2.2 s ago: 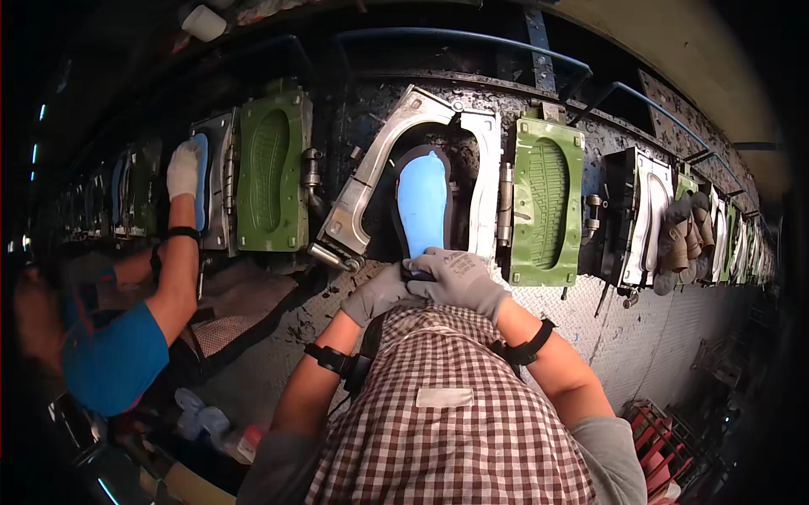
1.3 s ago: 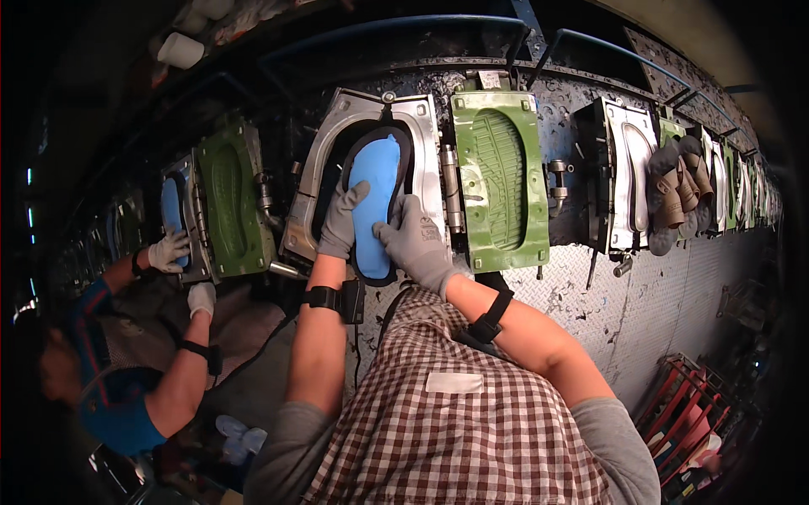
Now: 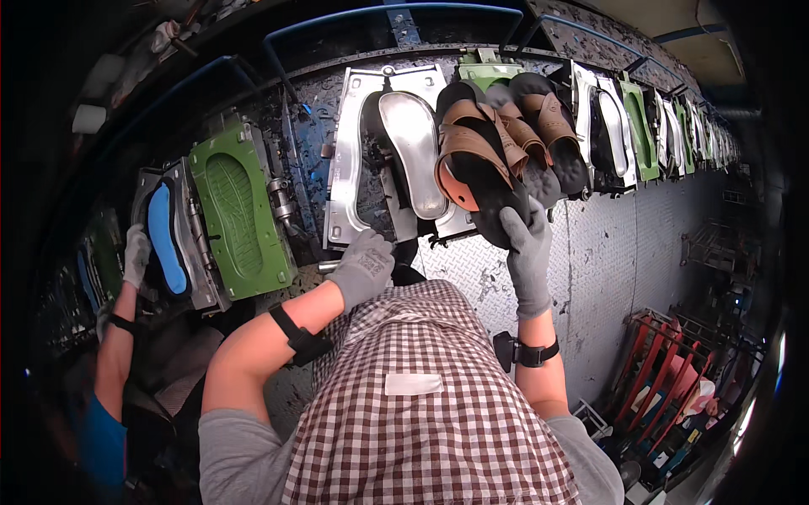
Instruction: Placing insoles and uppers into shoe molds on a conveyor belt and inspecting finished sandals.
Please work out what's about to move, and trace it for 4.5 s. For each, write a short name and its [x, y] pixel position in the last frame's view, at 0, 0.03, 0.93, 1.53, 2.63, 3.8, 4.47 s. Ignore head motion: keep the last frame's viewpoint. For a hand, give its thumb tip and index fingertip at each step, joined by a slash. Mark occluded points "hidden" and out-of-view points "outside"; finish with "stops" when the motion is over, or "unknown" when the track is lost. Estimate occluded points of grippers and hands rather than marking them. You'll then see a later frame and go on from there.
brown sandal upper with blue insole: [478, 162] [479, 157] [395, 127] [391, 192] [421, 135] stops
brown sandal upper with blue insole: [503, 141] [503, 141] [503, 141] [503, 141] [610, 131] [652, 114] [644, 141]
brown sandal upper with blue insole: [525, 141] [525, 141] [525, 141] [525, 141] [603, 122] [649, 132] [649, 132]
brown sandal upper with blue insole: [552, 129] [552, 129] [552, 129] [552, 129] [596, 97] [693, 134] [693, 134]
hinged silver mold frame: [345, 162] [335, 159] [328, 151] stops
left hand: [383, 271]/[380, 265] [372, 269]/[367, 263] [368, 193]/[397, 194] [385, 163]/[372, 144] [555, 134]/[532, 101] [613, 185]/[599, 177] [604, 132]/[597, 134]
right hand: [507, 209]/[507, 196] [508, 207]/[509, 193] [407, 202]/[401, 187] [417, 192]/[418, 170] [632, 134]/[640, 112] [613, 157]/[606, 148] [612, 153]/[608, 135]

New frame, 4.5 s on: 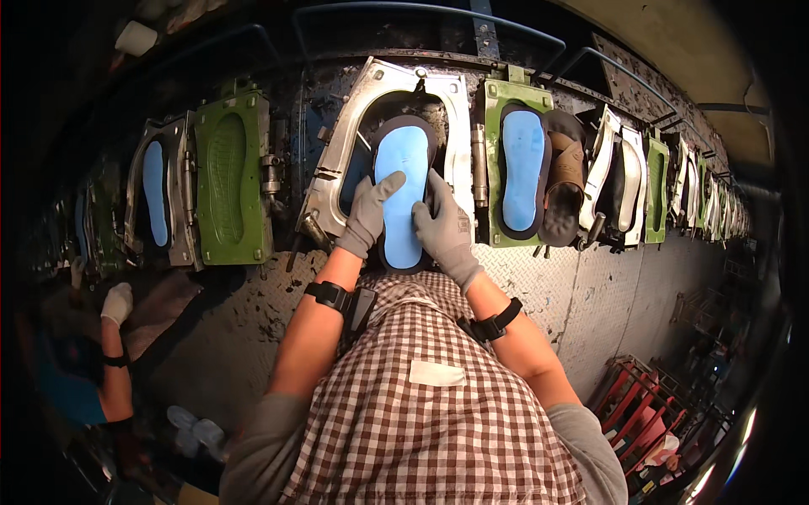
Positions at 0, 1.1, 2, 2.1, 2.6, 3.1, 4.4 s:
brown sandal upper with blue insole: [402, 193] [558, 146] stops
brown sandal upper with blue insole: [521, 170] [625, 152] [660, 162] [659, 162] [648, 204] [668, 183] hidden
brown sandal upper with blue insole: [564, 177] [564, 177] [564, 177] [564, 177] [564, 177] [564, 177] [720, 214]
left hand: [398, 170]/[410, 171] [608, 176]/[591, 145] [594, 172]/[596, 177] [583, 189]/[591, 194] [622, 177]/[595, 161] [640, 138]/[616, 130] [694, 177]/[687, 179]
right hand: [418, 203]/[430, 173] [676, 207]/[689, 200] [632, 190]/[629, 177] [631, 195]/[627, 182] [631, 213]/[627, 194] [645, 177]/[650, 152] [726, 233]/[722, 222]

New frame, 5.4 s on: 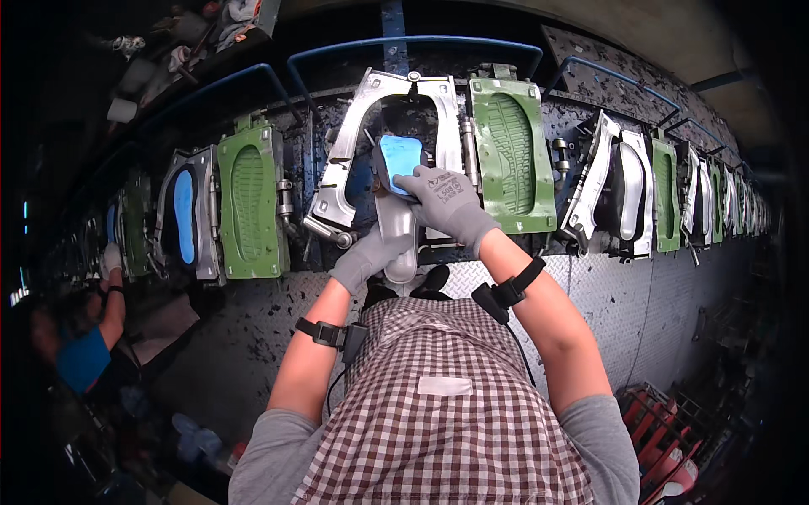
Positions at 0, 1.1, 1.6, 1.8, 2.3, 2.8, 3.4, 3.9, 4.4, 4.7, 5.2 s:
brown sandal upper with blue insole: [401, 164] [406, 150] [407, 149] [397, 151] hidden hidden hidden hidden hidden hidden hidden
left hand: [410, 238]/[407, 223] [406, 125]/[407, 122] [400, 105]/[396, 97] [399, 82]/[397, 74] [642, 199]/[638, 184] [730, 267]/[725, 259] [739, 339]/[737, 334] [758, 266]/[756, 258] [773, 304]/[772, 301] [772, 276]/[772, 272] [778, 294]/[778, 292]
right hand: [415, 202]/[400, 179] [426, 149]/[429, 122] [516, 229]/[515, 203] [588, 275]/[590, 257] [642, 372]/[639, 367] [665, 372]/[661, 369] [643, 387]/[637, 392] [751, 326]/[749, 324] [757, 338]/[754, 341] [772, 316]/[769, 320] [775, 319]/[772, 323]

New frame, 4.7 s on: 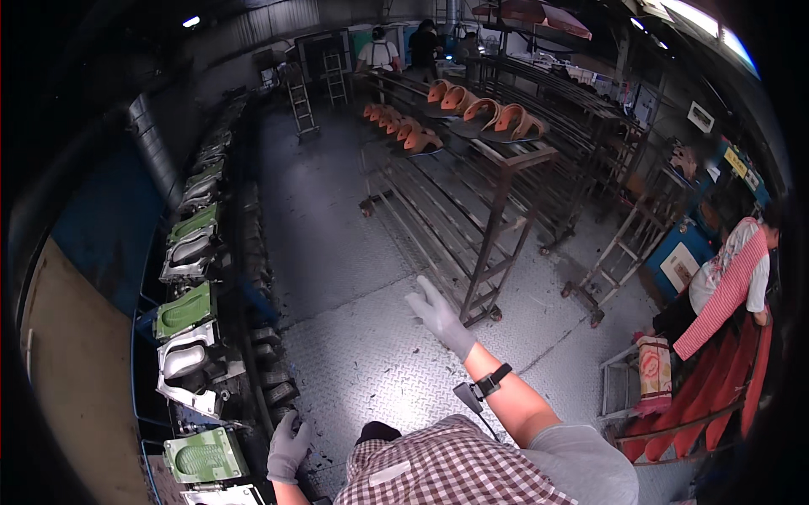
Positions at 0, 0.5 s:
left hand: [305, 427]/[292, 413] [310, 213]/[304, 206]
right hand: [410, 299]/[422, 279] [378, 165]/[391, 166]

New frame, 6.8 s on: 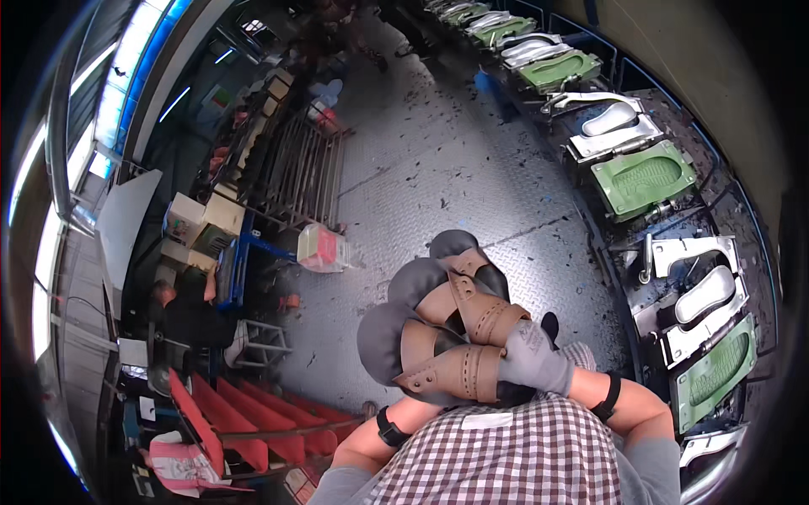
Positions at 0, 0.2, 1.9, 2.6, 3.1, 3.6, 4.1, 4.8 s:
brown sandal upper with blue insole: [470, 271] [467, 209] [367, 51] [387, 22] [411, 6] [409, 2] outside outside
brown sandal upper with blue insole: [455, 307] [451, 191] [409, 23] hidden hidden hidden hidden hidden
brown sandal upper with blue insole: [436, 360] [438, 273] [519, 64] stops
right hand: [479, 361]/[483, 350] [470, 264]/[467, 241] [416, 36]/[426, 28] [399, 33]/[402, 29] [418, 12]/[420, 11] [412, 7]/[416, 5] [419, 2]/[422, 3] outside

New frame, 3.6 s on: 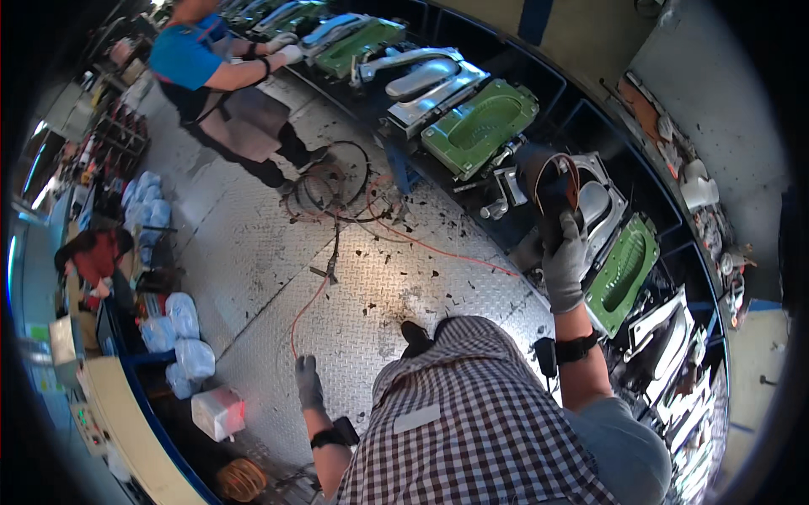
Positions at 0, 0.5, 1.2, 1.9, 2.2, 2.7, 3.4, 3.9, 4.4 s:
brown sandal upper with blue insole: [554, 196] [508, 116] [461, 61] [400, 64] [399, 71] [422, 73] [430, 69] stops
brown sandal upper with blue insole: hidden hidden hidden hidden hidden hidden [693, 337] [676, 364] [677, 299]
hinged silver mold frame: hidden hidden [536, 142] [536, 142] [536, 142] [536, 142] [548, 142] [585, 168] [585, 168]
left hand: [311, 357]/[304, 356] [311, 183]/[308, 180] [430, 66]/[433, 79] [387, 75]/[400, 97] [411, 72]/[418, 80] [434, 75]/[438, 82] [474, 178]/[494, 177] [453, 183]/[462, 183] [613, 294]/[615, 285]
right hand: [555, 223]/[562, 207] [524, 140]/[527, 140] [478, 95]/[483, 95] [367, 94]/[377, 93] [402, 91]/[422, 94] [432, 94]/[452, 88] [621, 354]/[616, 359] [656, 389]/[656, 401] [633, 328]/[639, 322]

